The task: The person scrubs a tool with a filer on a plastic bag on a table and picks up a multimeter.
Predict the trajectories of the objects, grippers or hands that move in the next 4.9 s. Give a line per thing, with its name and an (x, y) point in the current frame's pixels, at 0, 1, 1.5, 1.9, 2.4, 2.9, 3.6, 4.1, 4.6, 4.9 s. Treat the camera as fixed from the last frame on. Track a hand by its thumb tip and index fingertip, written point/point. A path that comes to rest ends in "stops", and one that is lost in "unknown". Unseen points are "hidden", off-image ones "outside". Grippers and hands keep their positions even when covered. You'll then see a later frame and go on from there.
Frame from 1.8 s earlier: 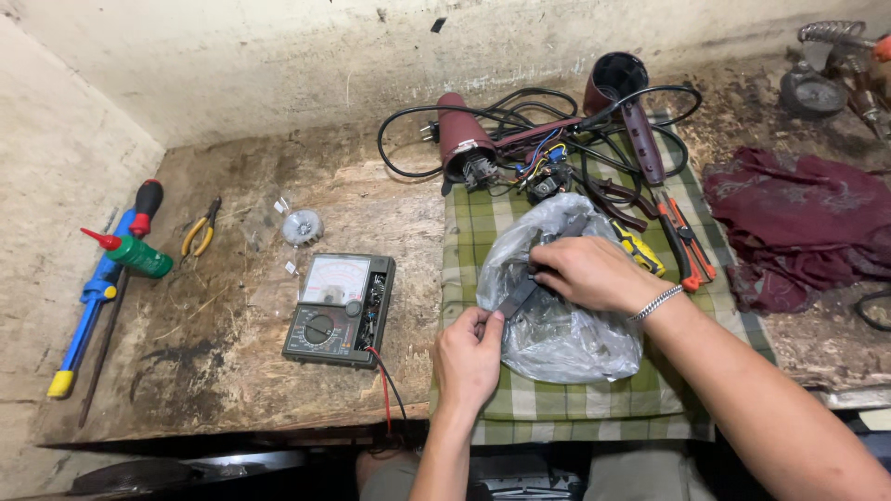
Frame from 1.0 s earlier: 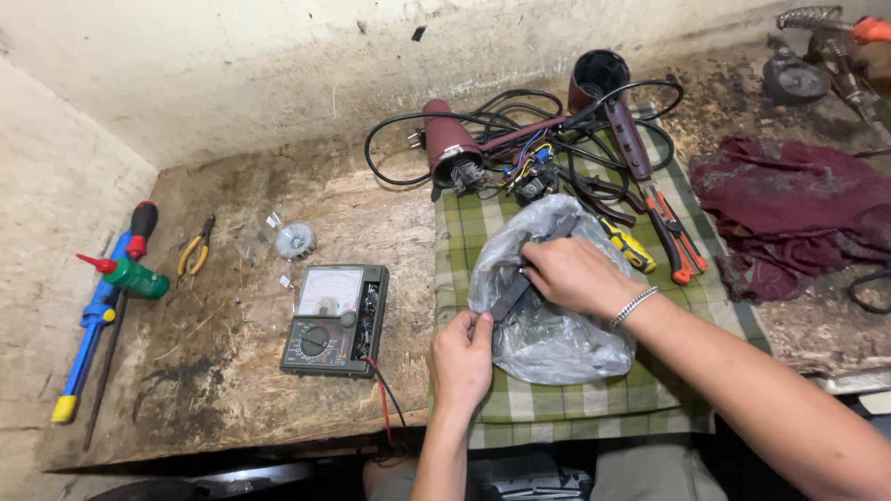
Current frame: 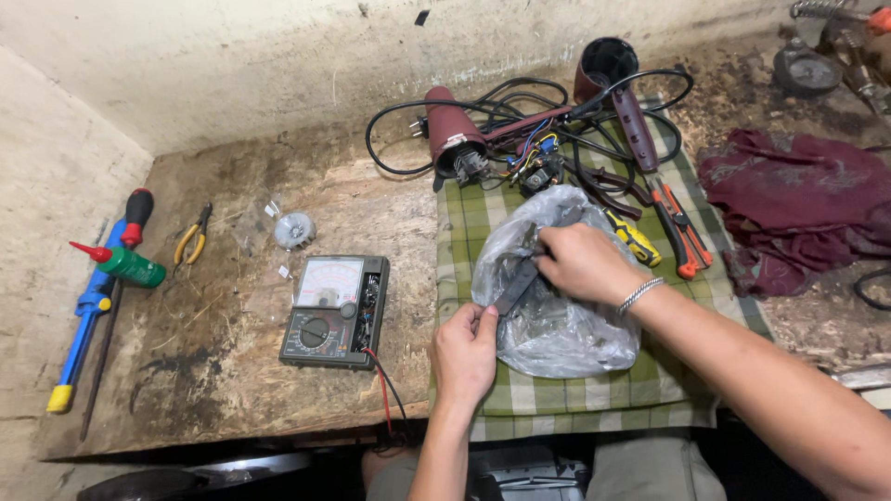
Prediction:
small dark motor part (carbon brush): hidden hidden hidden hidden hidden hidden (562, 242) (588, 252) (554, 258) (541, 263)
right hand: (538, 271)/(545, 264) (529, 277)/(532, 272) (539, 267)/(543, 262) (532, 276)/(535, 272) (533, 270)/(535, 265) (535, 267)/(537, 260) (571, 247)/(568, 237) (596, 256)/(591, 242) (561, 260)/(553, 252) (546, 267)/(537, 257)

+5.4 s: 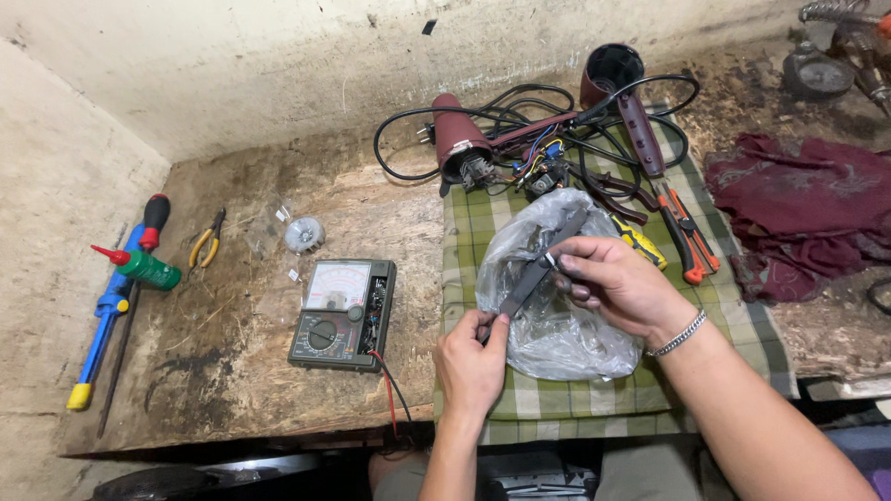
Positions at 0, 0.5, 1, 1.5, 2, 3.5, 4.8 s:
small dark motor part (carbon brush): (550, 260) (553, 267) (529, 273) (530, 279) (530, 278) hidden hidden
right hand: (561, 261)/(548, 258) (557, 270)/(549, 266) (534, 277)/(538, 269) (536, 283)/(539, 278) (534, 280)/(536, 275) (543, 276)/(541, 267) (540, 282)/(533, 274)

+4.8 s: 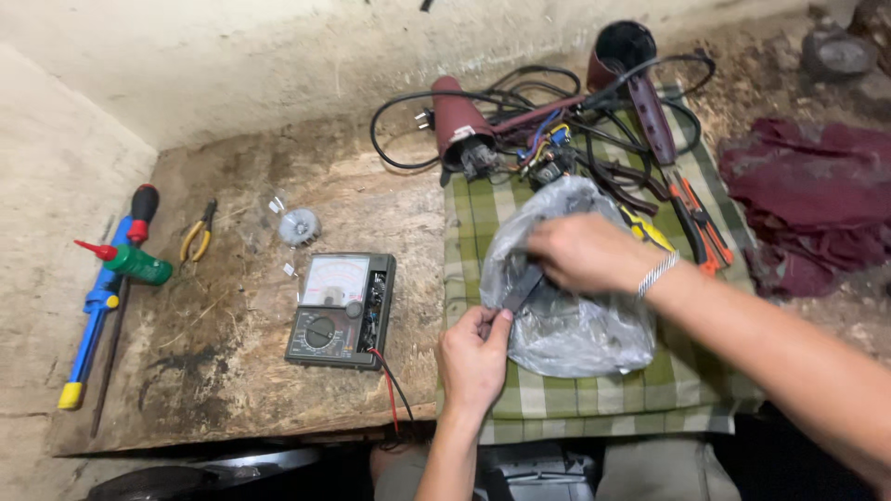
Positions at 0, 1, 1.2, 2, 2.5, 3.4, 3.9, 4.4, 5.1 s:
flat dark metal file: (530, 276) (516, 289) (516, 290) (552, 239) (555, 235) (553, 237) (518, 293) (552, 237) (523, 282)
right hand: (542, 272)/(534, 264) (536, 278)/(523, 268) (533, 282)/(523, 272) (535, 276)/(522, 280) (538, 279)/(527, 281) (538, 277)/(527, 282) (543, 273)/(528, 276) (534, 278)/(522, 279) (536, 268)/(528, 271)

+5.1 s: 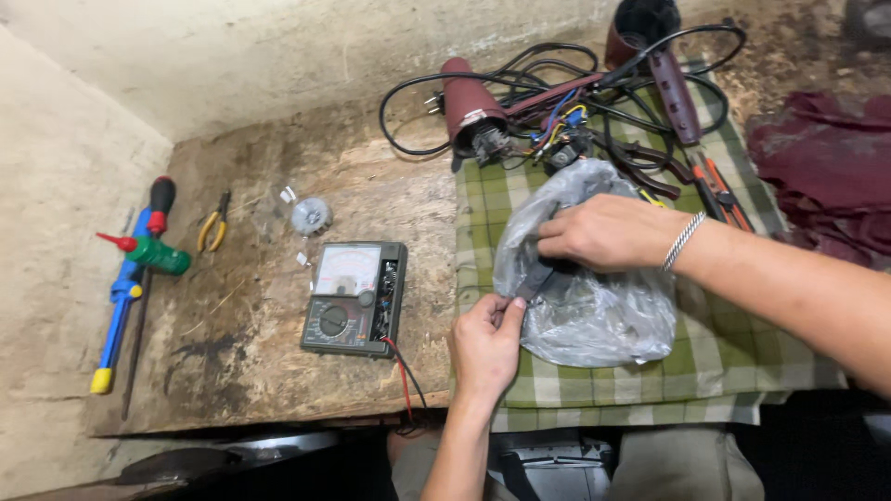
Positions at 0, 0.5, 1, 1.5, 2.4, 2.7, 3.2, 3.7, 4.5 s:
flat dark metal file: (540, 273) (542, 272) (556, 257) (566, 250) (558, 262) stops
small dark motor part (carbon brush): hidden hidden (585, 238) (604, 225) (616, 160) (664, 140) (637, 144) (623, 153) (577, 175)
hair dryer motor with wires: (567, 149) (567, 149) (567, 149) (567, 149) (567, 149) (567, 149) (571, 147) (548, 158) (540, 164)
left hand: (514, 303)/(516, 310) (516, 303)/(516, 309) (508, 308)/(512, 306) (514, 303)/(511, 311) (496, 282)/(489, 278) (508, 156)/(501, 152) (583, 175)/(565, 122) (548, 149)/(537, 139) (530, 148)/(535, 140)
right hand: (553, 258)/(545, 262) (562, 254)/(563, 251) (593, 242)/(588, 227) (610, 238)/(603, 220) (627, 160)/(622, 149) (676, 140)/(670, 127) (651, 143)/(644, 132) (637, 149)/(628, 140) (582, 184)/(576, 175)

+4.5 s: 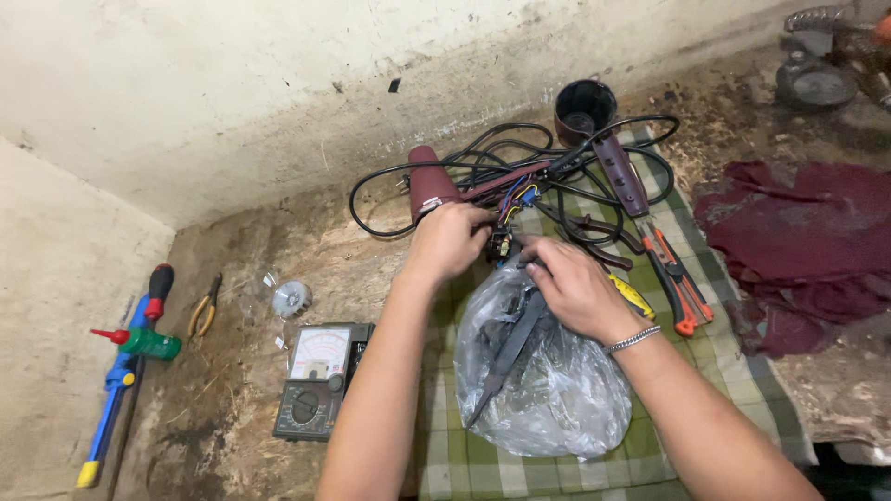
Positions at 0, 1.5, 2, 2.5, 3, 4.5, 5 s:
small dark motor part (carbon brush): (525, 260) (542, 244) (570, 229) (500, 233) (492, 237) (497, 237) (478, 250)
hair dryer motor with wires: (498, 244) (506, 241) (462, 210) (457, 246) (462, 251) (460, 241) (451, 243)
left hand: (486, 231)/(493, 222) (483, 264)/(515, 217) (485, 232)/(452, 202) (445, 241)/(457, 237) (458, 243)/(459, 235) (482, 259)/(443, 223) (475, 254)/(439, 225)
right hand: (529, 269)/(524, 260) (552, 249)/(543, 240) (580, 232)/(570, 224) (506, 234)/(494, 230) (502, 235)/(489, 233) (506, 235)/(494, 232) (487, 252)/(475, 246)

